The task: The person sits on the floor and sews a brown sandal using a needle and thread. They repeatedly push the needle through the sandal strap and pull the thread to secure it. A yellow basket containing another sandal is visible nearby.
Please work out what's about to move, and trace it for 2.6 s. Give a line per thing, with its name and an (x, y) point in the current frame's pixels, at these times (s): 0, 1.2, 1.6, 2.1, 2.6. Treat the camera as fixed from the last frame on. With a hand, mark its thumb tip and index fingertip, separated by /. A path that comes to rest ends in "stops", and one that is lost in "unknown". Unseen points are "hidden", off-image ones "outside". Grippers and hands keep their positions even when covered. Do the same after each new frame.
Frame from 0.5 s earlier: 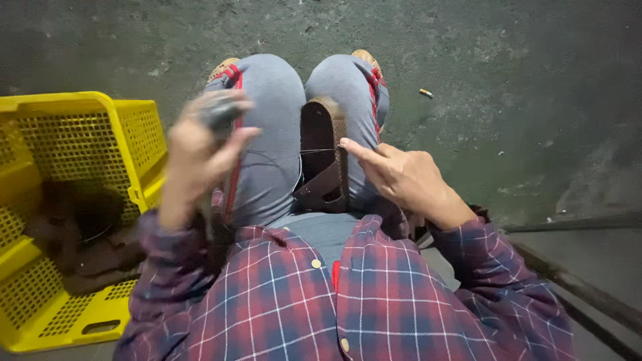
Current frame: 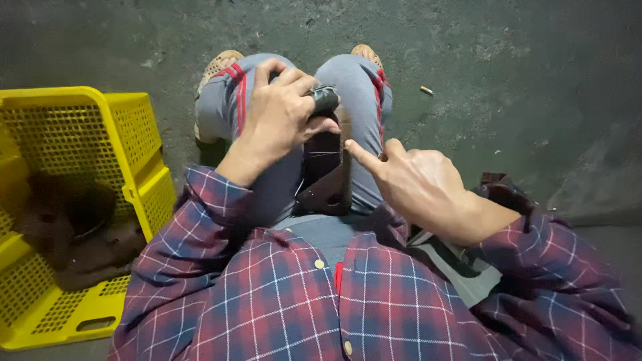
wooden-handled sewing awl: hidden (373, 153) (387, 153) (414, 172) (386, 164)
thin sewing thread: (319, 153) hidden (336, 156) (366, 158) (353, 160)
left hand: (343, 129)/(318, 102) (328, 166)/(332, 161) (330, 163)/(331, 139) (327, 152)/(320, 149) (336, 164)/(331, 167)
right hand: (394, 173)/(349, 144) (377, 158)/(347, 148) (382, 160)/(351, 147) (407, 186)/(388, 157) (362, 170)/(363, 170)

